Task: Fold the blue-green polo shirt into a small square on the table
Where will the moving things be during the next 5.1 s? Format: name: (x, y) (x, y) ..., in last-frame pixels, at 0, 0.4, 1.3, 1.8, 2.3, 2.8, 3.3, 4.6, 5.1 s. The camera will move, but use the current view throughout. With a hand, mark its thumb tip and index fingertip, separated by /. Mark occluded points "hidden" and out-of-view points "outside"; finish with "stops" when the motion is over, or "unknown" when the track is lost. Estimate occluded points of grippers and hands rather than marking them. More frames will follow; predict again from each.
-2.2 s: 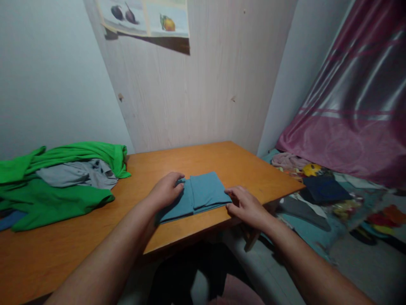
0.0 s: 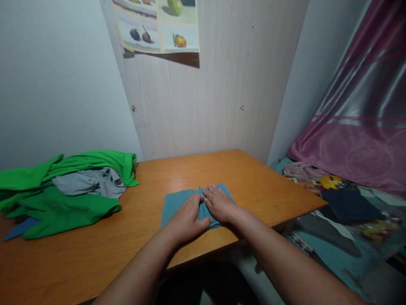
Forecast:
blue-green polo shirt: (202, 207) (202, 207) (200, 207) (200, 205) (187, 207) (179, 221) (183, 211) (180, 222) (183, 219)
left hand: (208, 219)/(208, 203) (210, 220)/(208, 194) (210, 236)/(211, 225) (219, 244)/(211, 224) (223, 249)/(209, 224) (210, 269)/(207, 256) (148, 219)/(154, 203) (172, 234)/(165, 210) (156, 224)/(152, 207)
right hand: (204, 200)/(203, 190) (201, 204)/(201, 193) (226, 197)/(234, 200) (221, 187)/(227, 188) (189, 187)/(192, 177) (162, 205)/(168, 198) (205, 204)/(204, 198) (193, 232)/(187, 210) (187, 201)/(190, 201)

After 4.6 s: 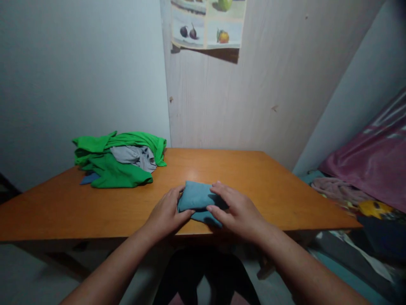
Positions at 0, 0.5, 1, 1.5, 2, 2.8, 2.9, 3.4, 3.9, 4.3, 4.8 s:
blue-green polo shirt: (200, 201) (201, 201) (201, 202) (205, 199) (208, 196) (206, 196) (206, 198) (198, 199) (201, 200) (199, 200) (204, 204)
left hand: (192, 210)/(188, 189) (179, 198)/(177, 184) (190, 185)/(190, 187) (192, 186)/(192, 180) (189, 185)/(193, 182) (191, 184)/(193, 184) (191, 185)/(192, 184) (190, 186)/(194, 183) (188, 186)/(194, 185) (192, 182)/(197, 179) (195, 188)/(198, 183)
right hand: (212, 209)/(208, 192) (208, 185)/(210, 186) (202, 187)/(205, 184) (205, 172)/(208, 172) (205, 169)/(210, 172) (212, 172)/(211, 167) (211, 174)/(208, 168) (204, 206)/(199, 203) (201, 217)/(194, 210) (198, 221)/(192, 211) (234, 207)/(229, 205)

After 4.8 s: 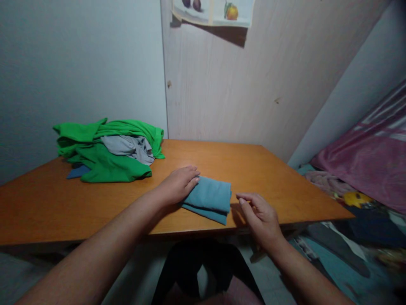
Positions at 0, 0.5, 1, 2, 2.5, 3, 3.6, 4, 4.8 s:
left hand: (199, 182)/(202, 177) (213, 209)/(220, 190) (210, 201)/(218, 188) (209, 216)/(226, 206) (212, 204)/(216, 187) (208, 191)/(206, 179) (211, 196)/(205, 180) (213, 196)/(206, 181) (214, 199)/(207, 183)
right hand: (242, 202)/(236, 199) (236, 213)/(230, 214) (227, 195)/(230, 202) (229, 191)/(227, 192) (218, 203)/(219, 185) (216, 216)/(218, 189) (235, 216)/(232, 196) (231, 220)/(230, 218) (237, 232)/(236, 222)

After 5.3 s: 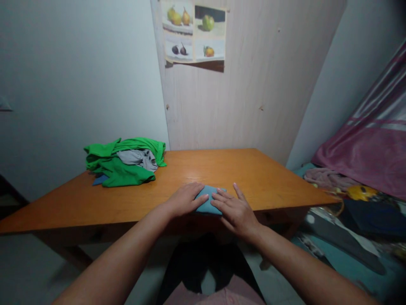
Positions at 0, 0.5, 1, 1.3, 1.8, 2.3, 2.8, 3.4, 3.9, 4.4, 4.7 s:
blue-green polo shirt: (208, 201) (221, 200) (223, 238) (222, 253) (219, 256) (215, 250) (216, 244) (222, 242) (224, 249) (231, 250) (228, 245)
left hand: (208, 198)/(207, 189) (211, 208)/(209, 202) (220, 235)/(224, 218) (222, 250)/(224, 230) (218, 246)/(222, 222) (212, 240)/(217, 221) (207, 235)/(212, 218) (226, 244)/(226, 231) (233, 241)/(231, 236) stops
right hand: (222, 215)/(209, 204) (230, 192)/(226, 193) (234, 230)/(232, 218) (230, 244)/(230, 229) (234, 244)/(229, 231) (235, 244)/(231, 235) (237, 240)/(232, 233) (221, 241)/(225, 212) (227, 230)/(232, 227) (239, 224)/(235, 219) (236, 247)/(231, 229)

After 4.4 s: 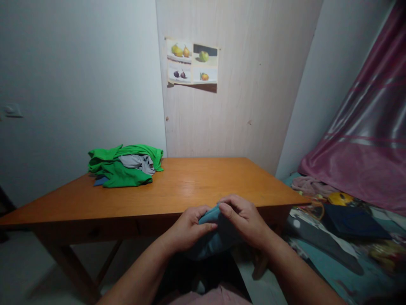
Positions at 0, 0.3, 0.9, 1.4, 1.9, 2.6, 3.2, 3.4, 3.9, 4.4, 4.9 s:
blue-green polo shirt: (214, 232) (210, 230) (216, 228) (219, 225) (220, 225) (219, 227) (213, 230) (214, 229) (210, 229) (211, 218) (210, 182)
left hand: (217, 226)/(218, 223) (216, 226)/(216, 222) (214, 230)/(211, 220) (197, 203)/(208, 207) (209, 207)/(217, 202) (215, 214)/(218, 206) (208, 200)/(210, 207) (204, 197)/(206, 207) (205, 201)/(203, 204) (202, 202)/(198, 198) (200, 181)/(199, 177)
right hand: (220, 210)/(219, 209) (218, 229)/(216, 218) (229, 224)/(226, 219) (245, 210)/(237, 201) (246, 207)/(237, 202) (246, 209)/(235, 204) (241, 213)/(231, 208) (240, 212)/(231, 206) (236, 214)/(227, 206) (234, 212)/(229, 205) (226, 186)/(225, 184)

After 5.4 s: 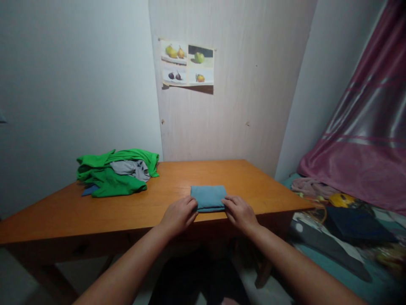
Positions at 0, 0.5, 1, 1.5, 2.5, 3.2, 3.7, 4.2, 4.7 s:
left hand: (196, 213)/(196, 211) (193, 190)/(194, 191) (211, 194)/(209, 189) (209, 195)/(206, 189) (208, 198)/(206, 191) unknown
right hand: (228, 209)/(221, 203) (233, 196)/(229, 195) (215, 170)/(215, 181) (207, 190)/(211, 190) (212, 190)/(212, 188) (200, 194)/(205, 187) (200, 195)/(205, 187) (202, 196)/(206, 189) (203, 197)/(207, 190)

